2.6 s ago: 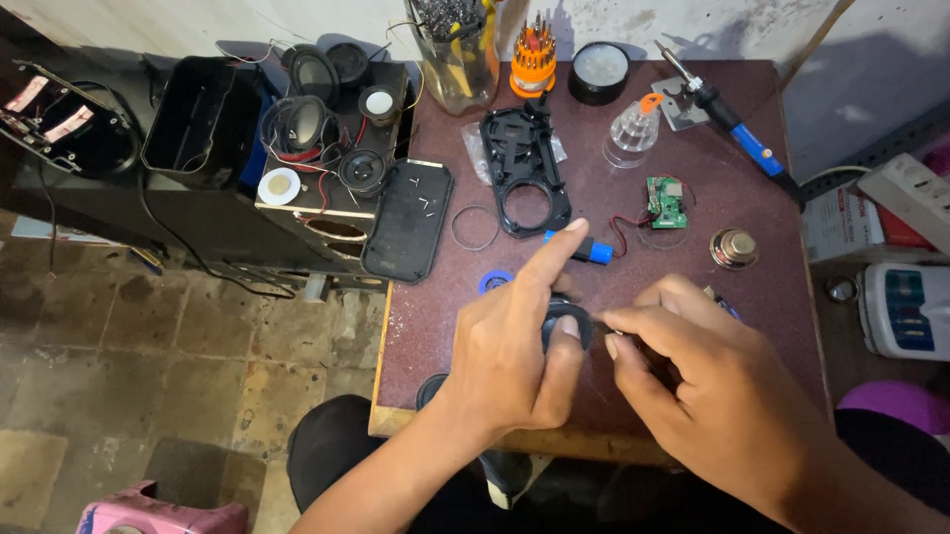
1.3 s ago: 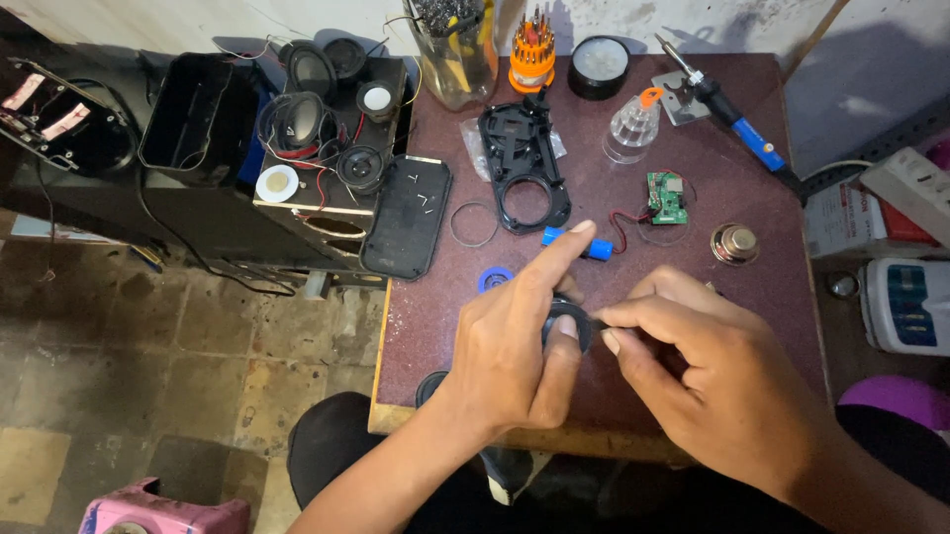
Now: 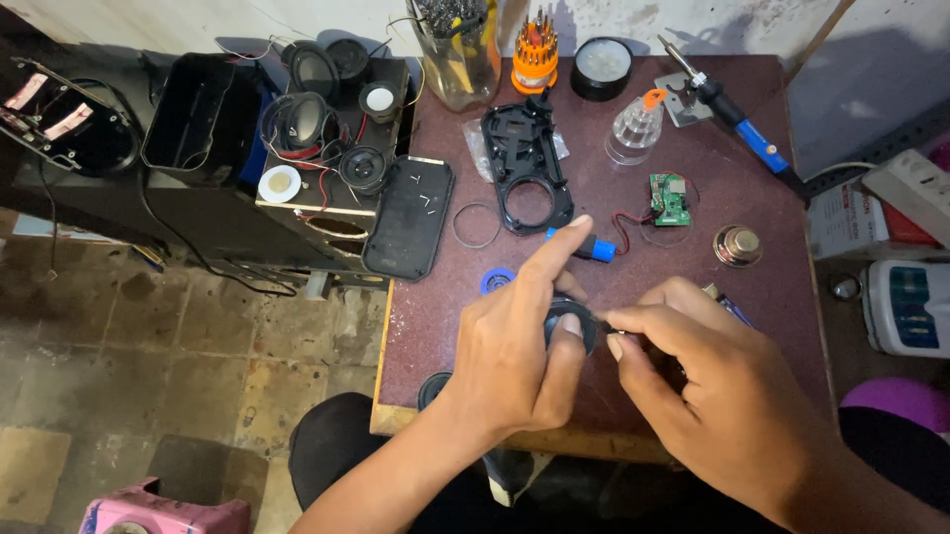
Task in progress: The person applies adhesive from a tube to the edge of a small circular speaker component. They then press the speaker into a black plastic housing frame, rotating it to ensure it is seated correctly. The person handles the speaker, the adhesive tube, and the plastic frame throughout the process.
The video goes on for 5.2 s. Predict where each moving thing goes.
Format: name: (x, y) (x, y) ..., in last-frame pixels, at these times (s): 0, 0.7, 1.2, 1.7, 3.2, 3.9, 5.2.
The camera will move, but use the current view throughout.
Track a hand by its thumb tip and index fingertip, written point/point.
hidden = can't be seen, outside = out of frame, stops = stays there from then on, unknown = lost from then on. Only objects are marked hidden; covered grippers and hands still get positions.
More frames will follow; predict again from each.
small round black speaker without wires: (568, 326) (567, 326) (568, 326) (572, 330) (583, 332) (581, 342) (547, 333)
slim metal utility knife: (613, 331) (619, 319) (620, 321) (618, 324) (631, 336) (629, 346) (635, 301)
left hand: (564, 323)/(577, 228) (568, 317)/(569, 219) (568, 317)/(565, 223) (573, 322)/(576, 231) (586, 349)/(578, 247) (586, 368)/(555, 246) (480, 347)/(538, 191)
right hand: (628, 343)/(603, 322) (626, 327)/(601, 320) (628, 332)/(604, 312) (630, 332)/(607, 319) (639, 348)/(610, 319) (637, 358)/(606, 332) (652, 312)/(623, 289)

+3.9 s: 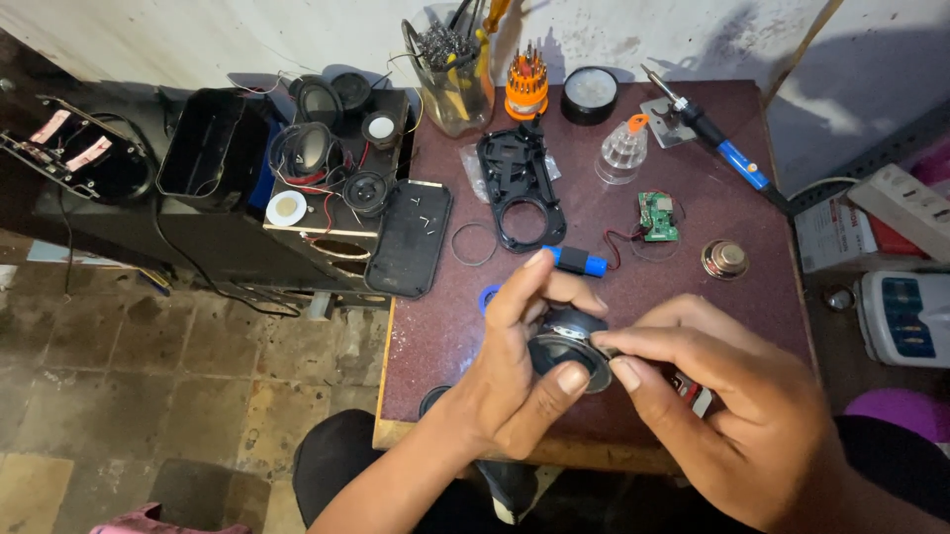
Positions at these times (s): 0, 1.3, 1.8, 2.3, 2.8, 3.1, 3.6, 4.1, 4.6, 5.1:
small round black speaker without wires: (570, 350) (537, 341) (487, 347) (466, 350) (454, 363) (459, 316) (470, 243) (416, 229) (411, 222) (396, 219)
slim metal utility knife: (615, 353) (623, 311) (594, 298) (585, 290) (636, 330) stops
left hand: (576, 376)/(544, 262) (474, 354)/(528, 212) (412, 391)/(505, 229) (383, 399)/(490, 220) (357, 388)/(489, 217) (351, 293)/(496, 202) (421, 164)/(518, 172) (394, 188)/(433, 146) (434, 264)/(401, 135) (422, 252)/(367, 115)
right hand: (623, 365)/(594, 341) (639, 322)/(611, 302) (595, 308)/(585, 298) (587, 304)/(576, 286) (584, 271)/(588, 272) (597, 272)/(600, 290) (599, 294)/(598, 281) (700, 233)/(694, 225) (499, 271)/(500, 267) (474, 252)/(477, 252)

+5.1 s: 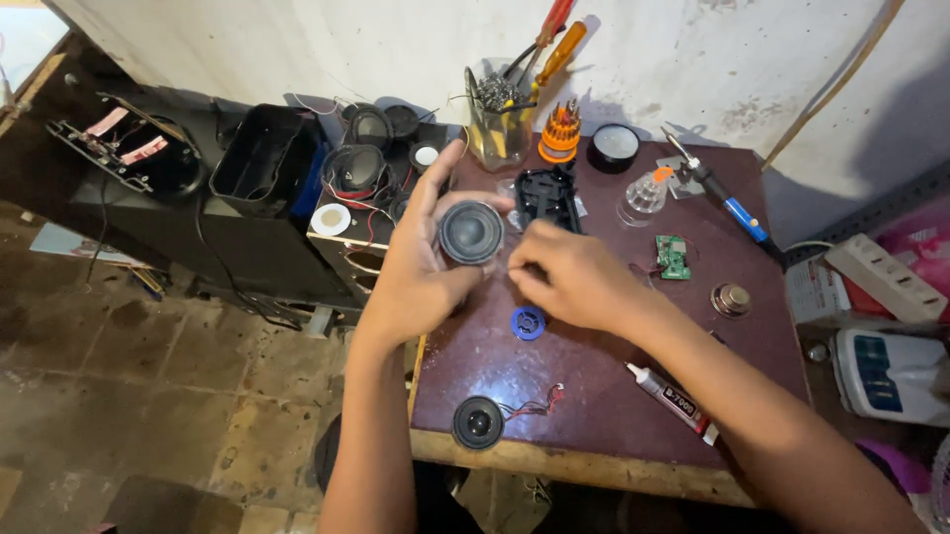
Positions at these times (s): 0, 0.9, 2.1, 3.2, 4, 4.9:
small round black speaker without wires: (471, 233) (466, 220) (477, 223) (489, 230) (598, 289) (607, 300)
thin translucent grey ring: (675, 285) (675, 285) (675, 285) (700, 277) (685, 314) (624, 311)
left hand: (488, 264)/(459, 142) (500, 244)/(436, 137) (510, 251)/(448, 140) (522, 261)/(464, 140) (610, 305)/(600, 187) (604, 321)/(612, 189)
right hand: (517, 273)/(519, 274) (525, 291)/(530, 295) (666, 300)/(662, 294) (701, 248)/(687, 244) (696, 305)/(685, 273) (637, 296)/(643, 280)

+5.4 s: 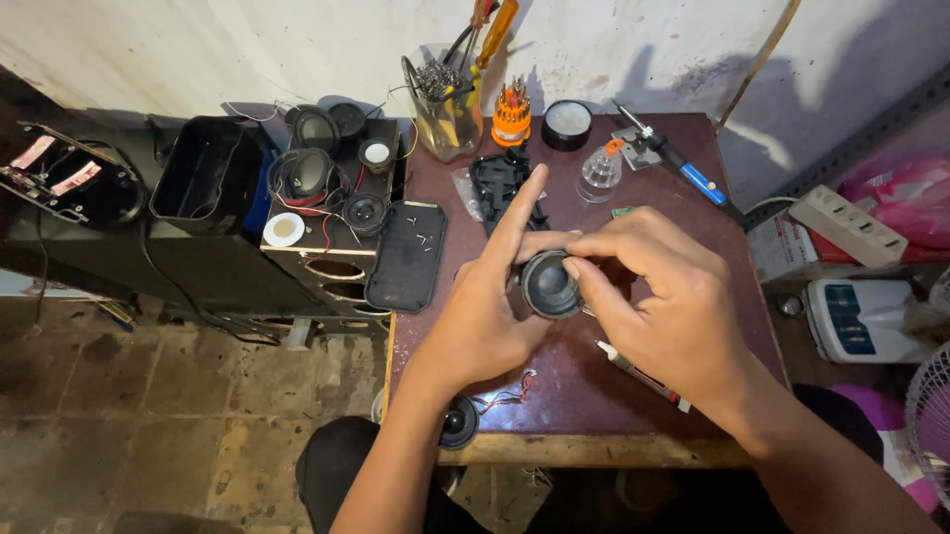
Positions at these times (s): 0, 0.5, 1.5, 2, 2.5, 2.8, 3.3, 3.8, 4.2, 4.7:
small round black speaker without wires: (552, 283) (552, 283) (553, 280) (565, 283) (574, 307) (558, 329) stops
thin translucent grey ring: (554, 285) (552, 283) (553, 280) (565, 283) (574, 307) (558, 329) stops
left hand: (552, 308)/(536, 167) (550, 315)/(536, 170) (565, 311)/(543, 175) (560, 315)/(559, 189) (482, 299)/(505, 228) (497, 332)/(517, 298) (542, 341)/(534, 302) (549, 344)/(547, 303) stops
right hand: (547, 293)/(550, 249) (554, 322)/(562, 254) (571, 319)/(578, 246) (555, 330)/(577, 242) (569, 343)/(570, 285) (561, 364)/(549, 308) (568, 362)/(553, 287) (582, 337)/(566, 301) stops

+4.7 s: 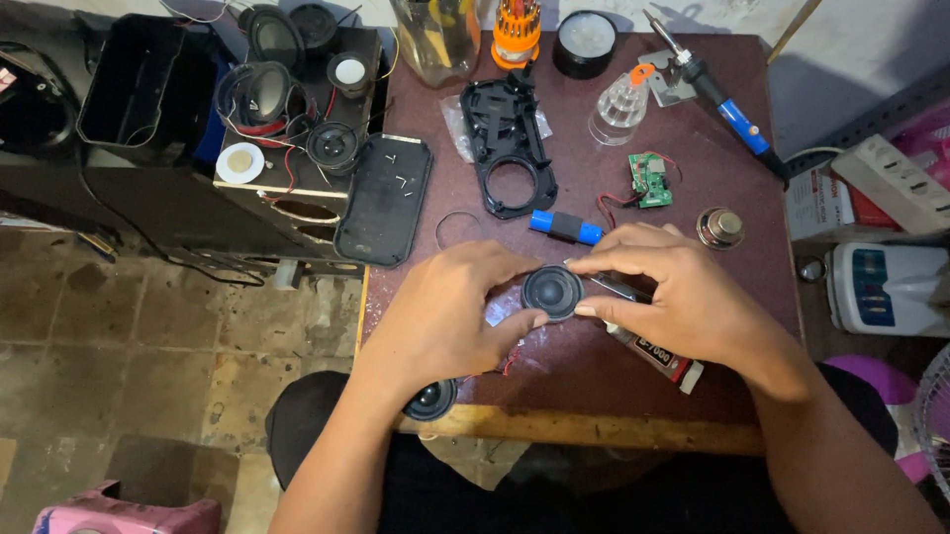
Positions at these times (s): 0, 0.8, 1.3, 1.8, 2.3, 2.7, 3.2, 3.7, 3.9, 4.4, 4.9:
right hand: (582, 311)/(568, 270) (581, 310)/(560, 254) (581, 308)/(561, 266) (578, 320)/(562, 261) (576, 312)/(561, 264) (578, 314)/(560, 263) (580, 302)/(563, 263) (580, 297)/(562, 260) (586, 286)/(562, 263) (585, 284)/(583, 281) (582, 307)/(578, 280)

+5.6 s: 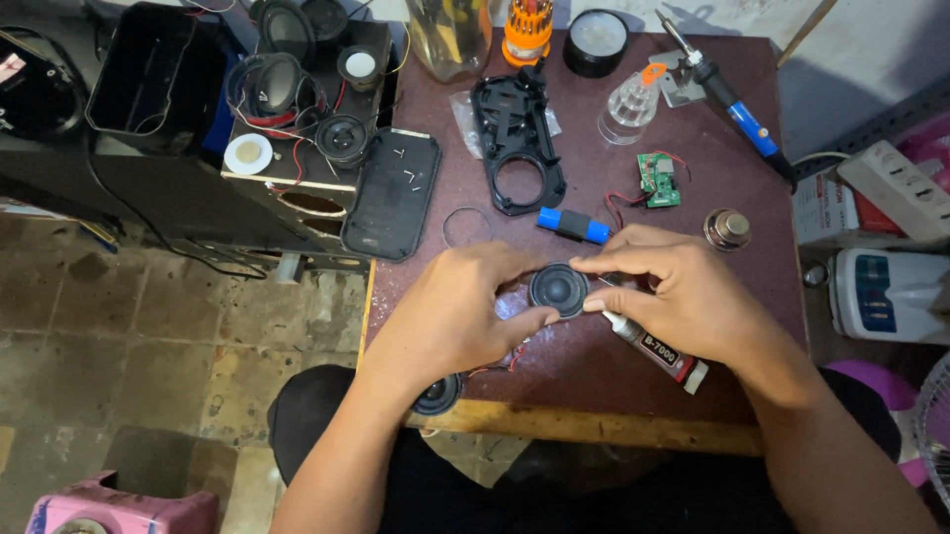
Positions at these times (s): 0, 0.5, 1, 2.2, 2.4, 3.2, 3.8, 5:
small round black speaker without wires: (558, 291) (558, 291) (557, 290) (590, 292) (568, 283) (528, 248) (511, 254) (438, 293)
thin translucent grey ring: (558, 291) (558, 291) (557, 290) (590, 292) (568, 283) (540, 250) (671, 204) (728, 292)
left hand: (549, 316)/(544, 278) (548, 315)/(550, 271) (542, 316)/(546, 264) (534, 261)/(581, 214) (531, 258)/(579, 215) (499, 248)/(525, 189) (470, 233)/(530, 192) (508, 307)/(486, 294)
right hand: (585, 304)/(570, 262) (579, 337)/(570, 263) (562, 320)/(568, 261) (575, 305)/(626, 241) (562, 310)/(607, 226) (543, 292)/(549, 288) (676, 246)/(689, 245) (797, 301)/(778, 306)

